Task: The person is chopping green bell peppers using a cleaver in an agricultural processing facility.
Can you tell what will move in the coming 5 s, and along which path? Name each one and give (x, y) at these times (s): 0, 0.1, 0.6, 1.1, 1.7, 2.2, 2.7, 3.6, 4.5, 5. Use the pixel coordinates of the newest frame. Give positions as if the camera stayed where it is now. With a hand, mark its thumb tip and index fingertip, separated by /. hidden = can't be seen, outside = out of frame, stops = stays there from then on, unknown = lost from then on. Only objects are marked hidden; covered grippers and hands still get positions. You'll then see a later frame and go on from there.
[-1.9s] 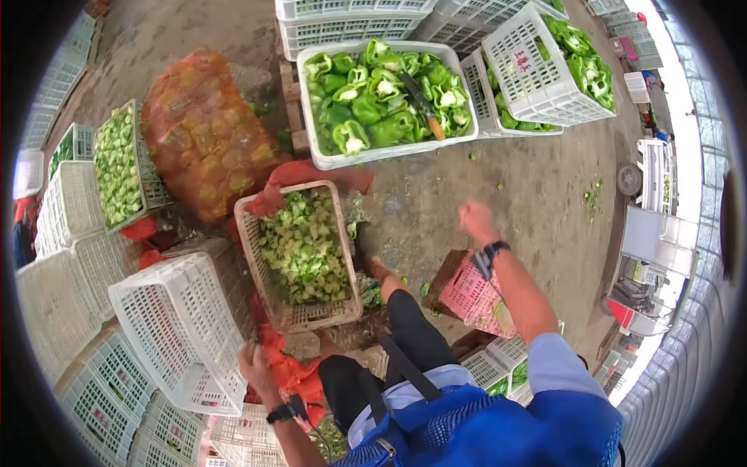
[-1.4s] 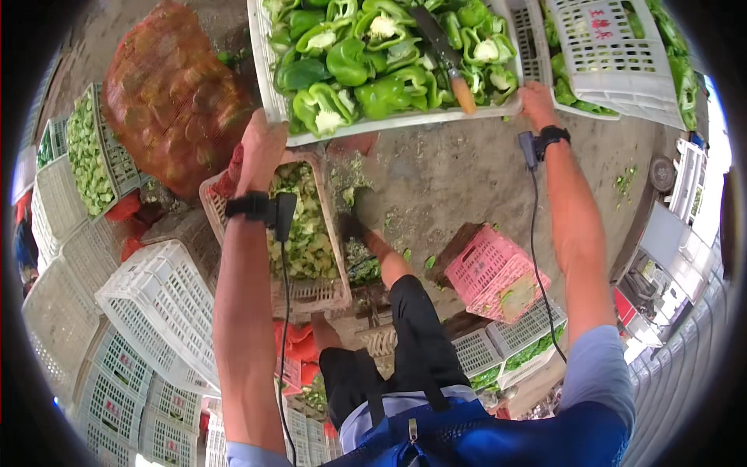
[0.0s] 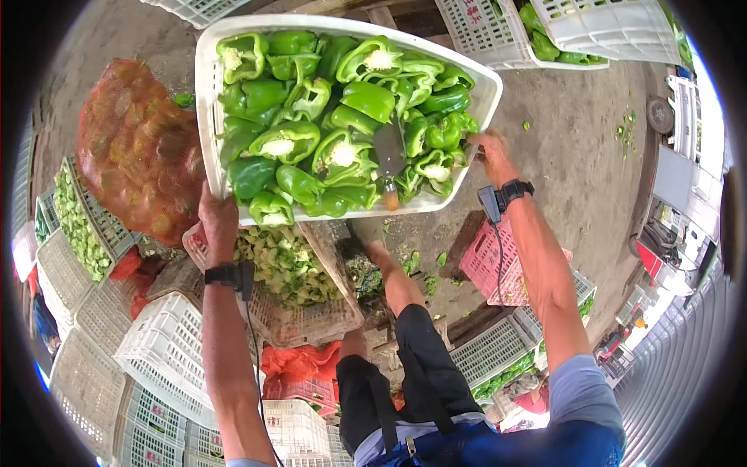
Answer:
white crate of halved green peppers: (341, 120) (349, 121) (353, 137) (428, 187) (426, 179) (440, 189) (439, 190) (425, 196) (414, 203) (440, 201)
green bell pepper half: hidden hidden hidden hidden (552, 178) (552, 178) (552, 178) (552, 178) (541, 169) (534, 164)
left hand: (227, 192)/(220, 172) (232, 186)/(225, 169) (195, 171)/(193, 156) (338, 177)/(346, 156) (329, 192)/(346, 170) (345, 177)/(335, 149) (346, 170)/(320, 154) (313, 179)/(286, 167) (307, 190)/(277, 180) (328, 178)/(304, 164)
right hand: (472, 139)/(471, 135) (482, 142)/(481, 136) (469, 160)/(457, 151) (496, 245)/(487, 238) (483, 249)/(472, 255) (482, 244)/(473, 253) (482, 246)/(473, 258) (538, 213)/(532, 214) (545, 172)/(548, 170) unknown

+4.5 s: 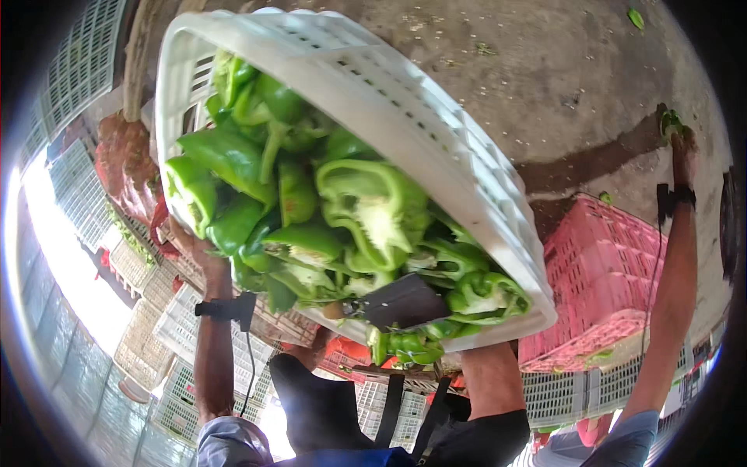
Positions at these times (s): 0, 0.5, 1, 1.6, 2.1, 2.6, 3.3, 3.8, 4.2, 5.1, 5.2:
white crate of halved green peppers: (344, 210) (308, 248) (369, 212) (359, 186) stops
cleaver with wooden handle: (391, 304) (391, 304) (391, 304) (391, 304) (391, 304) (429, 199) (249, 367) (278, 362) (263, 357) (252, 347) (276, 334)
green bell pepper half: (670, 123) (654, 117) (111, 221) (267, 334) (238, 356) (258, 356) (259, 346) (271, 344) (266, 346) (246, 344) (248, 342)
left hand: (199, 215)/(180, 208) (201, 205)/(178, 195) (249, 178)/(232, 155) (258, 342)/(257, 316) (237, 368)/(226, 345) (261, 365)/(248, 346) (266, 357)/(253, 339) (271, 351)/(263, 334) (263, 347)/(255, 337) (247, 352)/(236, 335) (245, 351)/(235, 335)

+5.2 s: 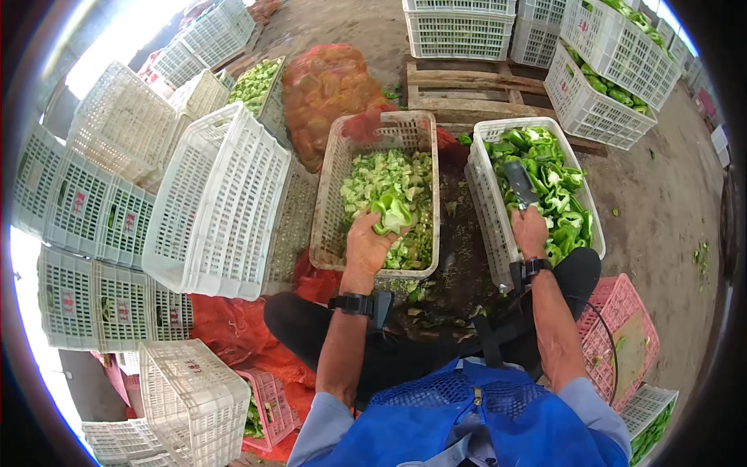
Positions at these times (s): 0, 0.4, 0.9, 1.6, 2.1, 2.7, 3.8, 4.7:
cleaver with wooden handle: (521, 189) (525, 205) (525, 205) (525, 205) (525, 194) (560, 176) (623, 343) (623, 343)
green bell pepper half: (392, 214) (421, 215) (421, 236) (403, 232) (384, 214) (387, 224) (414, 241) (437, 257)
green bell pepper half: hidden hidden hidden hidden hidden hidden (524, 243) (458, 225)
left hand: (377, 215)/(381, 199) (417, 226)/(420, 214) (416, 229)/(420, 228) (388, 209)/(402, 210) (390, 210)/(380, 199) (384, 199)/(382, 197) (423, 216)/(423, 217) (449, 232)/(455, 221)
right hand: (513, 208)/(524, 217) (426, 215)/(423, 231) (413, 242)/(423, 229) (447, 222)/(434, 218) (514, 203)/(518, 205) (538, 199)/(542, 201) (520, 238)/(524, 248) (486, 240)/(483, 225)

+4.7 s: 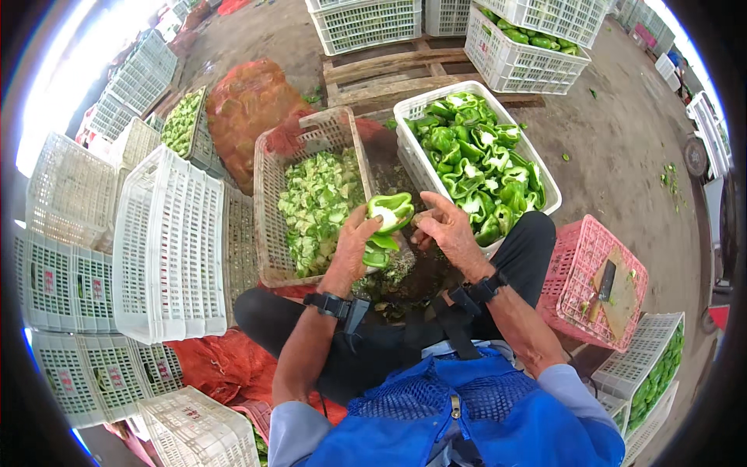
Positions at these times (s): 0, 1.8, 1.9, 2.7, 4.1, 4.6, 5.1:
cleaver with wooden handle: (605, 287) (427, 234) (403, 233) (318, 216) (597, 271) stops
green bell pepper half: (378, 249) (378, 240) (373, 244) (313, 261) (382, 254) (124, 249) hidden
green bell pepper half: (391, 211) (376, 205) (375, 205) (294, 233) (393, 216) (378, 231) (351, 243)
left hand: (382, 221)/(388, 208) (361, 207)/(364, 209) (358, 207)/(363, 207) (291, 236)/(294, 231) (384, 217)/(393, 211) (100, 251)/(100, 251) (348, 232)/(354, 222)
right hand: (422, 220)/(418, 205) (451, 245)/(461, 245) (420, 255)/(431, 247) (330, 233)/(344, 228) (398, 209)/(393, 214) (381, 221)/(371, 224) (356, 251)/(361, 230)

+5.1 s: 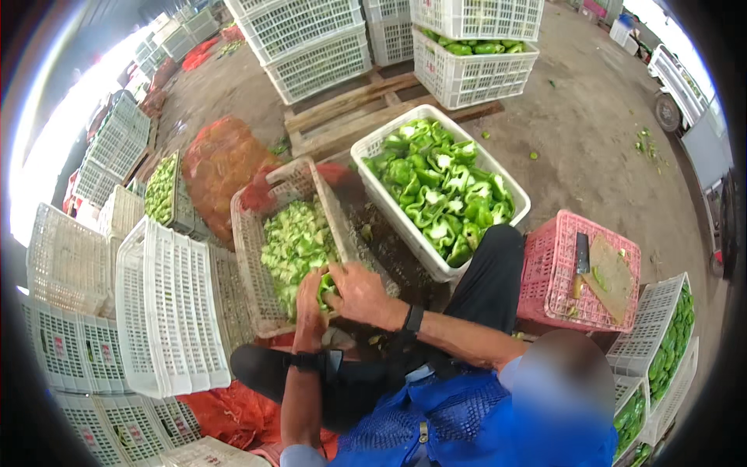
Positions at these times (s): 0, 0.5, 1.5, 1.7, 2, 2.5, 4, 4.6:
green bell pepper half: (327, 288) (331, 278) (298, 284) (314, 289) (331, 291) (360, 287) (336, 304) (321, 308)
green bell pepper half: hidden hidden hidden hidden (423, 153) (403, 171) (338, 264) (324, 264)
left hand: (322, 279)/(328, 268) (338, 272)/(338, 268) (287, 277)/(289, 264) (296, 275)/(307, 268) (317, 275)/(330, 273) (356, 264)/(355, 255) (333, 275)/(337, 266) (311, 274)/(322, 262)
right hand: (332, 295)/(334, 276) (340, 284)/(341, 275) (345, 244)/(344, 240) (397, 178)/(398, 177) (423, 146)/(429, 145) (417, 157)/(423, 166) (351, 250)/(338, 244) (339, 268)/(334, 252)

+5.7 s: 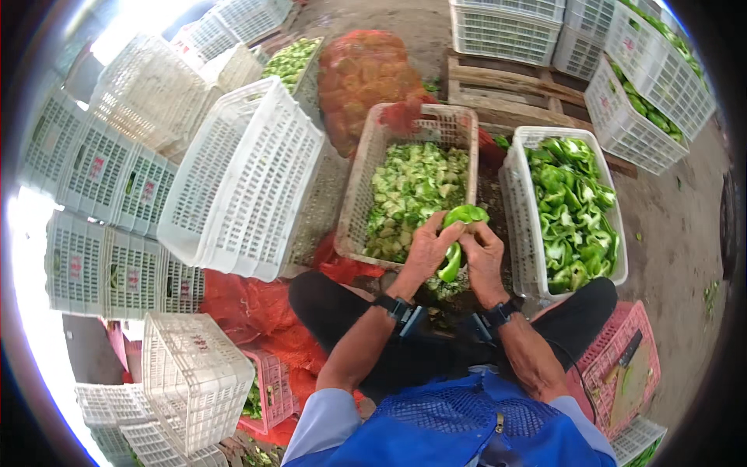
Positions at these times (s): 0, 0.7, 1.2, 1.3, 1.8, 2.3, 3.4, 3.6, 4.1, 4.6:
cleaver with wooden handle: (626, 356) (626, 356) (626, 356) (626, 356) (626, 356) (626, 356) (649, 337) (618, 318) (447, 228) (422, 211)
green bell pepper half: hidden (594, 256) (591, 250) (586, 235) (482, 241) (485, 249) (476, 222) (467, 220) (423, 221) (384, 203)
left hand: (460, 225)/(461, 217) (199, 169)/(182, 159) (503, 267)/(505, 251) (508, 266)/(507, 254) (480, 244)/(482, 229) (481, 238)/(481, 225) (474, 226)/(461, 209) (469, 229)/(458, 213) (438, 235)/(429, 217) (395, 221)/(379, 199)
right hand: (462, 234)/(461, 234) (618, 228)/(616, 233) (590, 255)/(597, 244) (592, 243)/(594, 228) (489, 249)/(489, 221) (501, 256)/(501, 227) (637, 345)/(637, 348) (586, 285)/(588, 281) (469, 261)/(480, 260) (435, 239)/(448, 238)

